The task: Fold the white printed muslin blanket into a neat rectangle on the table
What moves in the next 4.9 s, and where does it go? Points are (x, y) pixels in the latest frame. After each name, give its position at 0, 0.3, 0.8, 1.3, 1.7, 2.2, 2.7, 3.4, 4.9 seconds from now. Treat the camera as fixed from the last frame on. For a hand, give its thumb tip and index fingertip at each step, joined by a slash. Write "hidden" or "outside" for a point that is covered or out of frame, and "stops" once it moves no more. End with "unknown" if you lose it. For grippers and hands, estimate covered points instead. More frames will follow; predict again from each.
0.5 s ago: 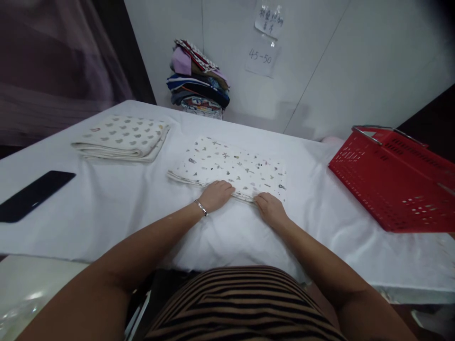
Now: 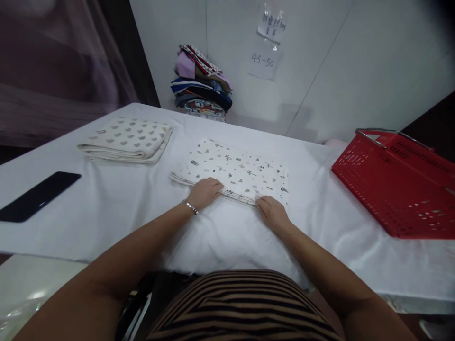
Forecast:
left hand: (221, 193)/(224, 189) (207, 188)/(211, 184) (197, 186)/(205, 181) (193, 176)/(201, 171) (193, 180)/(201, 177) (203, 151)/(208, 151) (194, 180)/(202, 178) (192, 181)/(198, 179) (206, 191)/(209, 187)
right hand: (259, 206)/(255, 203) (259, 205)/(255, 203) (258, 206)/(254, 203) (263, 196)/(260, 194) (259, 205)/(254, 203) (269, 171)/(267, 172) (258, 202)/(253, 200) (258, 203)/(253, 201) (264, 200)/(255, 197)

